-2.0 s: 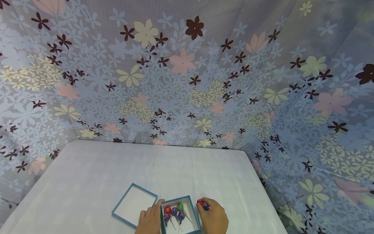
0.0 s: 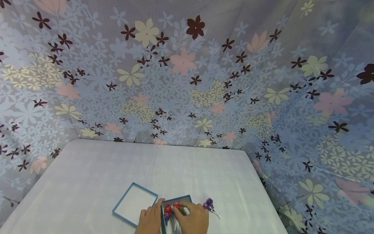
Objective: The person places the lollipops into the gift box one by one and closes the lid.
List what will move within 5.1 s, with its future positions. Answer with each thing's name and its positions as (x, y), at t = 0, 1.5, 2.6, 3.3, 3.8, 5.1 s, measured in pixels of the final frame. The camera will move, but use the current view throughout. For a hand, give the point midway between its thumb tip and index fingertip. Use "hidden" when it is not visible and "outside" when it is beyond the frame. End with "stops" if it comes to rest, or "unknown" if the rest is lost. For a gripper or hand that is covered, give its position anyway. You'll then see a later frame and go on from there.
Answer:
red lollipop: (176, 205) (171, 212) stops
right hand: (181, 205) (175, 212) (176, 214) (197, 196) (209, 202) (210, 205)

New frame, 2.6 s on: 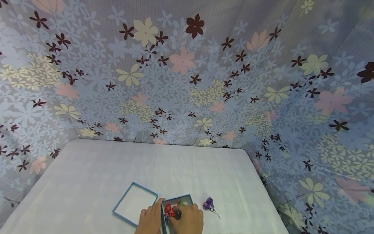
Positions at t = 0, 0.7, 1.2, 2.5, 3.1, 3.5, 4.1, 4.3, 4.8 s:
right hand: (176, 213) (197, 196) (209, 202) (210, 204) (211, 203) (210, 201) (208, 200) (208, 200) (204, 200)

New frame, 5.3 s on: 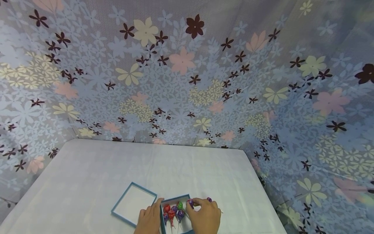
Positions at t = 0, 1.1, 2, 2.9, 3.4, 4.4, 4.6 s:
purple lollipop: (191, 203) (181, 207) (179, 209) stops
right hand: (194, 202) (184, 207) (183, 210) (183, 212) (195, 197) (213, 199) (213, 199)

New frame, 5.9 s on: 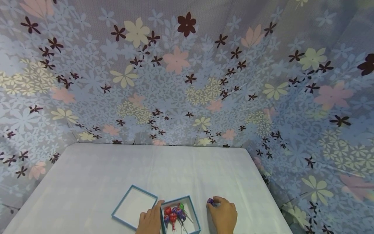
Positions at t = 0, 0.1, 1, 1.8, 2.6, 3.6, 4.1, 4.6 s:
purple lollipop: (210, 201) (211, 201) (210, 202) (207, 200) (204, 198) (196, 198) (187, 203) (182, 205)
right hand: (215, 201) (215, 201) (215, 201) (212, 200) (209, 197) (201, 197) (189, 203) (186, 204)

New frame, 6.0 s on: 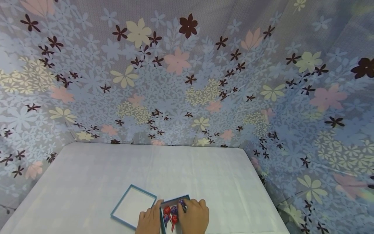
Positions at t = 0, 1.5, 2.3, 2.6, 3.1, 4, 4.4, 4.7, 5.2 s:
left hand: (171, 211) (164, 208) (127, 201) (120, 200) (130, 201) (135, 203) (136, 204) (136, 203) (131, 192)
right hand: (186, 202) (186, 201) (160, 191) (145, 201) (140, 204) (144, 206) (144, 205) (143, 202) (155, 193)

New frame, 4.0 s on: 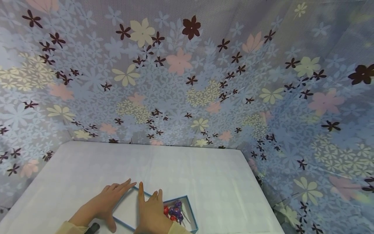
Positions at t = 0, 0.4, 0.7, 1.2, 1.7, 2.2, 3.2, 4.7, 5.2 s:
blue square gift box lid: (133, 209) (133, 209) (134, 210) (133, 204) (165, 201) (174, 214) (176, 205) (177, 212) (176, 213)
left hand: (133, 204) (134, 204) (134, 203) (130, 193) (148, 202) (164, 212) (168, 205) (169, 213) (168, 215)
right hand: (142, 206) (143, 206) (142, 202) (155, 193) (184, 194) (194, 209) (194, 202) (193, 207) (192, 208)

